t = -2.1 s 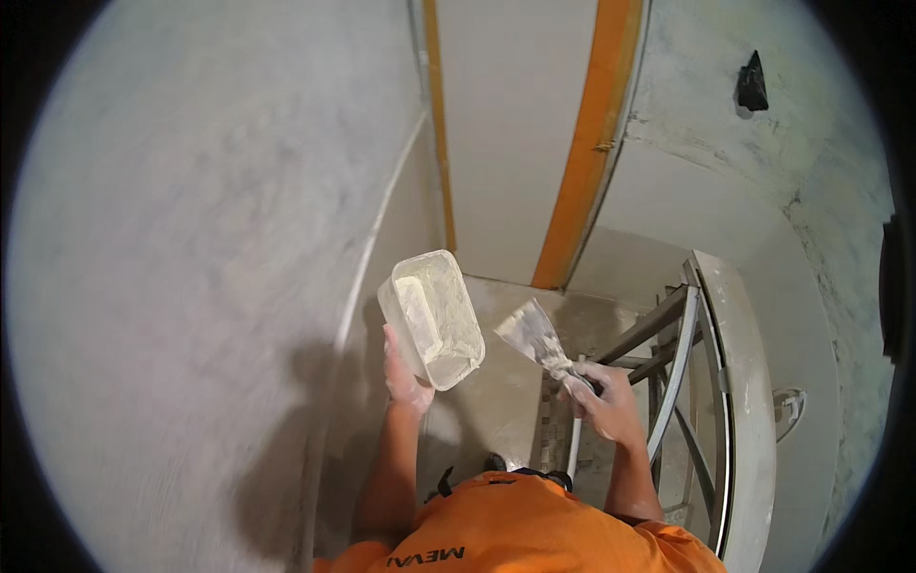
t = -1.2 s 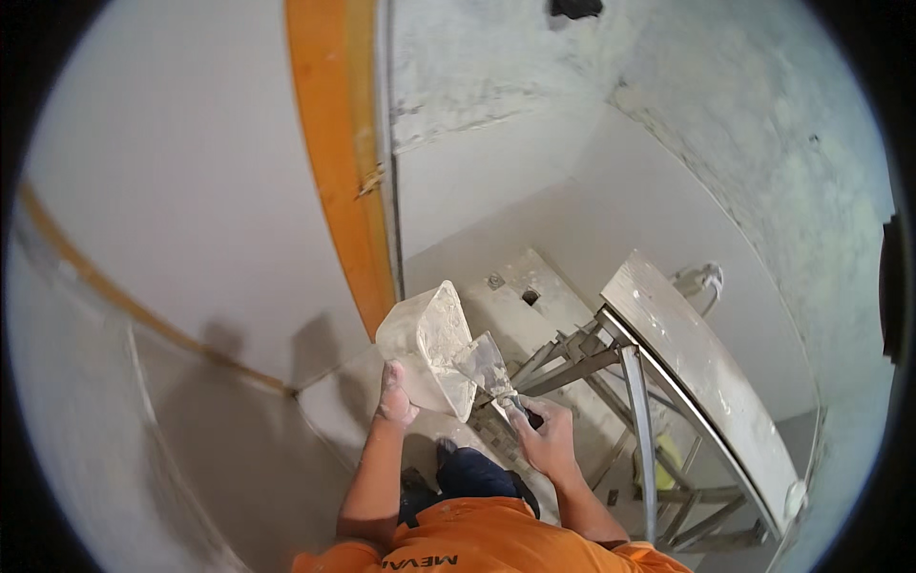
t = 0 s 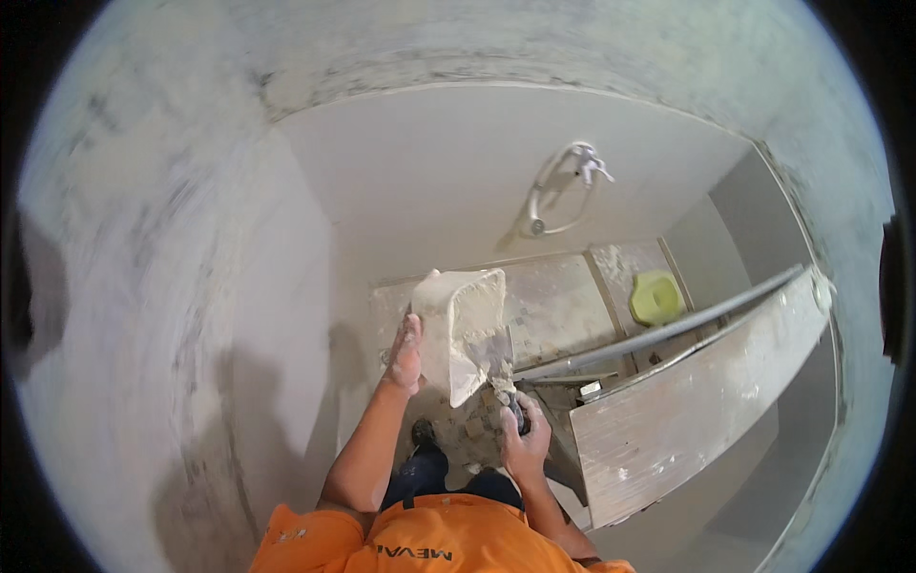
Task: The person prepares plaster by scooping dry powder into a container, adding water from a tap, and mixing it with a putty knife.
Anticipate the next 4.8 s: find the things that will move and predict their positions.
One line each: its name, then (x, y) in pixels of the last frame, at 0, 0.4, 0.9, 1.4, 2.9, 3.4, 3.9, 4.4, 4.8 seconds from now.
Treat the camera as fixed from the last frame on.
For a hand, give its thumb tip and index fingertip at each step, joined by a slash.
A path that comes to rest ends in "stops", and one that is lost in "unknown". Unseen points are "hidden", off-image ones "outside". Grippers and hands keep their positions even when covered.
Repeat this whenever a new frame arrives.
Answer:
rectangular plastic container: (461, 329) (491, 264) (528, 153) (574, 187) (746, 253) (767, 265) stops
putty knife: (501, 382) (523, 277) (557, 163) (622, 182) (773, 234) (787, 237) (796, 194) stops
white plastic bag of plaster powder: (822, 291) (822, 291) (822, 291) (822, 291) (822, 291) (822, 291) (822, 291) (781, 237) (782, 249)
left hand: (407, 312)/(434, 299) (465, 248)/(473, 223) (493, 118)/(506, 131) (550, 155)/(570, 166) (739, 217)/(742, 226) (763, 231)/(770, 235) (775, 184)/(783, 184) (791, 203)/(793, 204) (795, 203)/(800, 203)
right hand: (508, 409)/(514, 396) (517, 307)/(529, 303) (570, 182)/(572, 183) (628, 205)/(630, 204) (758, 258)/(769, 264) (767, 266)/(778, 268) (787, 220)/(799, 232) (795, 216)/(797, 220) (802, 230)/(802, 236)

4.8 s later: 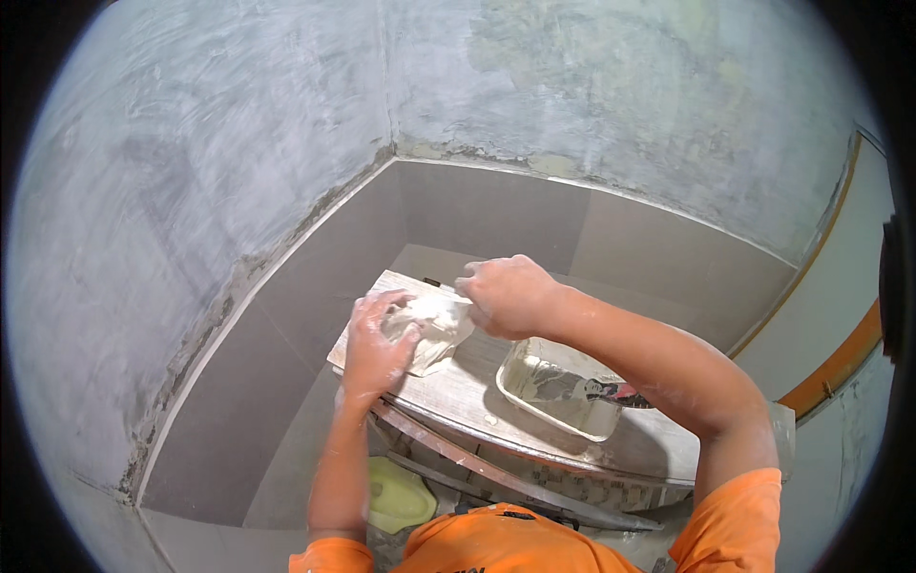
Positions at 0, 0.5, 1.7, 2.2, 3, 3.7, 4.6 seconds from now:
putty knife: (588, 388) (588, 388) (579, 384) (598, 347) (496, 287) (535, 371) (601, 381)
white plastic bag of plaster powder: (431, 325) (430, 331) (459, 340) (420, 340) (449, 349) (447, 366) (450, 379)
left hand: (410, 320)/(405, 303) (375, 333)/(373, 324) (454, 401)/(442, 392) (374, 350)/(345, 337) (470, 360)/(414, 333) (400, 404)/(398, 368) (406, 403)/(403, 375)
right hand: (478, 309)/(483, 307) (484, 294)/(486, 289) (617, 408)/(591, 380) (628, 355)/(604, 336) (494, 348)/(497, 329) (557, 374)/(557, 359) (606, 378)/(602, 360)

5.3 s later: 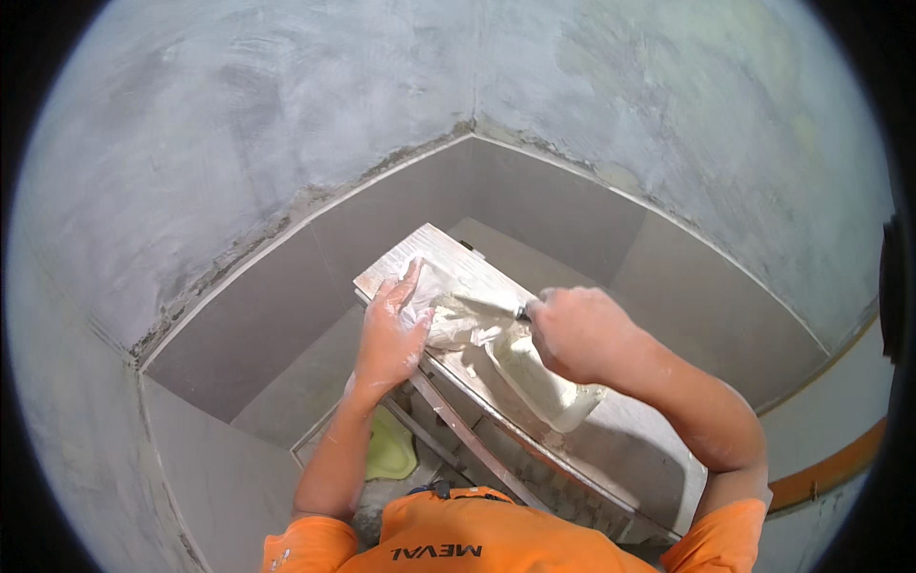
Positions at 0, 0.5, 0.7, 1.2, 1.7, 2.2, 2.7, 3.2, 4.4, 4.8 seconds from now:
putty knife: (508, 311) (502, 322) (503, 336) (483, 328) (492, 323) (488, 307) (495, 304) (562, 323) (585, 357) (603, 360)
white plastic bag of plaster powder: (449, 308) (458, 312) (457, 323) (447, 312) (453, 305) (451, 281) stops
left hand: (427, 317)/(414, 263) (439, 321)/(424, 262) (439, 328)/(420, 273) (443, 312)/(410, 263) (439, 303)/(422, 254) (436, 276)/(423, 216) (445, 276)/(448, 256) (464, 369)/(456, 344) (489, 380)/(477, 336) (532, 414)/(532, 399)
right hand: (551, 337)/(551, 327) (529, 335)/(538, 334) (528, 339)/(539, 357) (509, 336)/(529, 360) (499, 328)/(522, 356) (498, 309)/(519, 341) (506, 308)/(521, 340) (579, 340)/(589, 369) (611, 388)/(613, 367) (630, 381)/(636, 367)

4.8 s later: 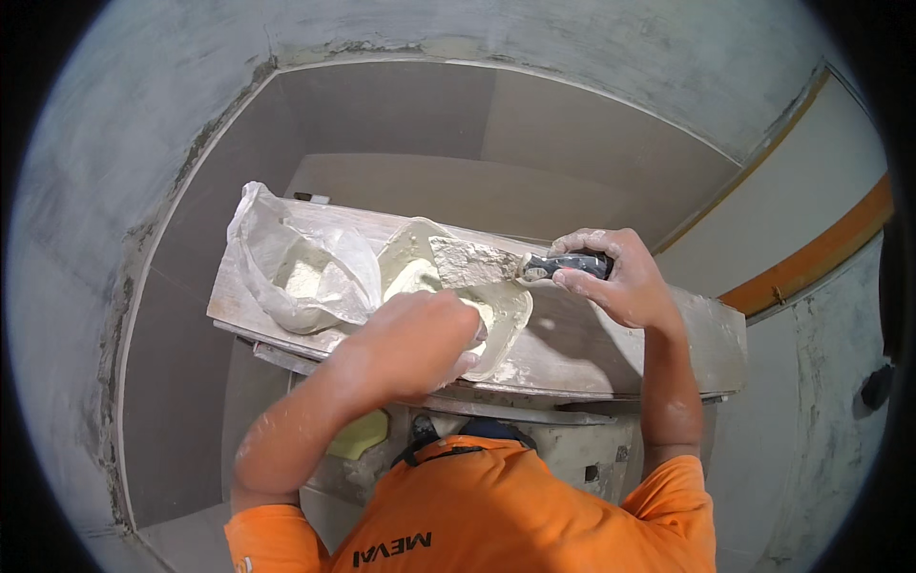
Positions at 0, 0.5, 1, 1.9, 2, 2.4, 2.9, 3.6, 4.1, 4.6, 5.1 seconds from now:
putty knife: (517, 265) (528, 262) (506, 274) (499, 269) (499, 273) (496, 282) (472, 275) (354, 231) (336, 264) (355, 258) (348, 264)
white plastic bag of plaster powder: (302, 266) (302, 266) (302, 266) (302, 266) (302, 266) (302, 266) (302, 266) (283, 274) (301, 274) (312, 287) (311, 275)
small round white cap: (453, 335) (435, 310) (419, 286) (579, 314) (564, 320) (430, 354) (351, 334) hidden hidden hidden hidden
left hand: (465, 363)/(455, 344) (454, 363)/(450, 335) (412, 294)/(426, 275) (583, 315)/(580, 302) (569, 320)/(563, 310) (438, 342)/(428, 343) (358, 321)/(356, 317) (272, 279)/(248, 261) (284, 298)/(260, 271) (286, 288)/(255, 261) (313, 253)/(268, 241)
right hand: (563, 279)/(562, 257) (568, 275)/(560, 261) (546, 281)/(540, 260) (549, 260)/(525, 249) (550, 248)/(526, 243) (539, 268)/(520, 249) (505, 253)/(494, 238) (420, 221)/(393, 181) (353, 250)/(355, 230) (378, 236)/(399, 229) (366, 248)/(393, 244)

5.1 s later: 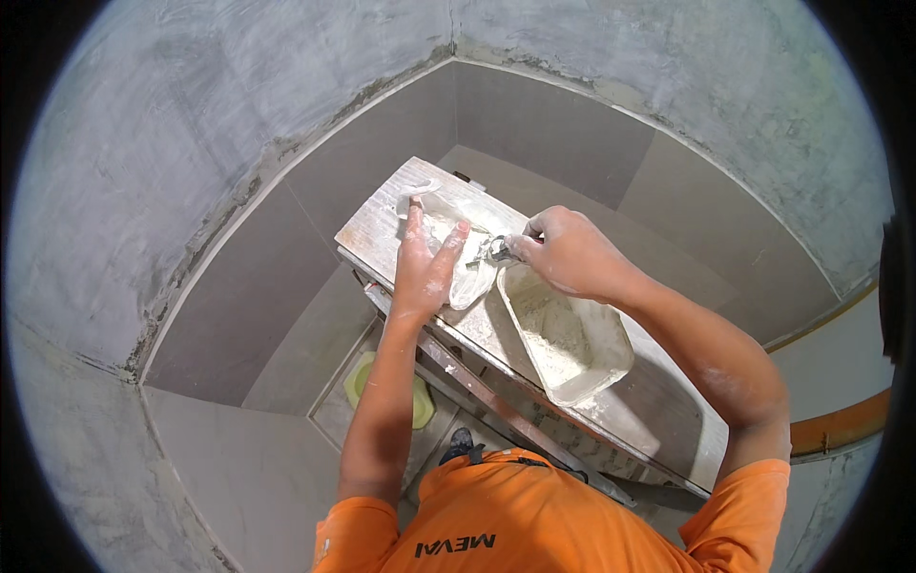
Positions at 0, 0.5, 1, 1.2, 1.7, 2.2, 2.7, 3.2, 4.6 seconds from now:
rectangular plastic container: (564, 332) (564, 332) (564, 332) (564, 332) (562, 325) (523, 503) outside outside outside
putty knife: (492, 249) (494, 241) (541, 243) (607, 265) (626, 319) (555, 456) outside outside outside
white plastic bag of plaster powder: (449, 246) (434, 235) (434, 226) (436, 236) stops
left hand: (466, 226)/(422, 201) (414, 218)/(389, 194) (432, 276)/(412, 238) (443, 315)/(424, 294) (524, 343)/(499, 326) (486, 499)/(453, 466) outside outside outside
right hand: (516, 242)/(537, 249) (526, 238)/(535, 252) (583, 247)/(579, 264) (643, 279)/(634, 288) (658, 338)/(668, 308) (609, 441)/(598, 419) outside/(527, 572) outside/(504, 566) outside

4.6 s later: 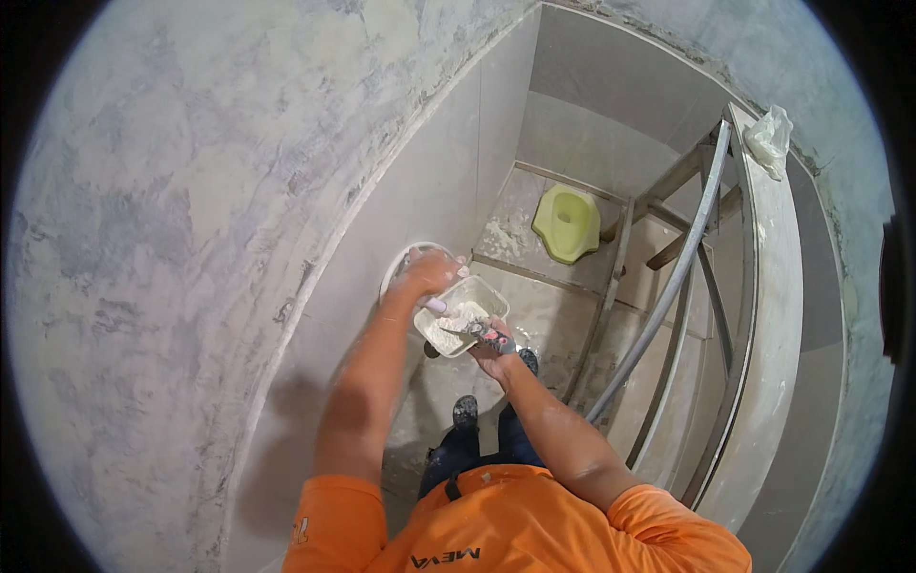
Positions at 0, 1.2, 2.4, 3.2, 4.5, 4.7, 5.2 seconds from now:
rectangular plastic container: (461, 317) (540, 316) (562, 307) (568, 316) (566, 296) (561, 298) (566, 249)
putty knife: (478, 331) (568, 342) (598, 307) (617, 313) (588, 337) (612, 319) (617, 310)
left hand: (452, 271)/(456, 264) (492, 312)/(532, 308) (521, 306)/(548, 291) (513, 309)/(543, 301) (512, 300)/(547, 292) (509, 296)/(541, 286) (522, 254)/(551, 240)
right hand: (488, 314)/(474, 310) (577, 296)/(566, 280) (633, 350)/(617, 314) (630, 356)/(638, 327) (608, 371)/(609, 341) (624, 361)/(625, 331) (634, 343)/(638, 318)

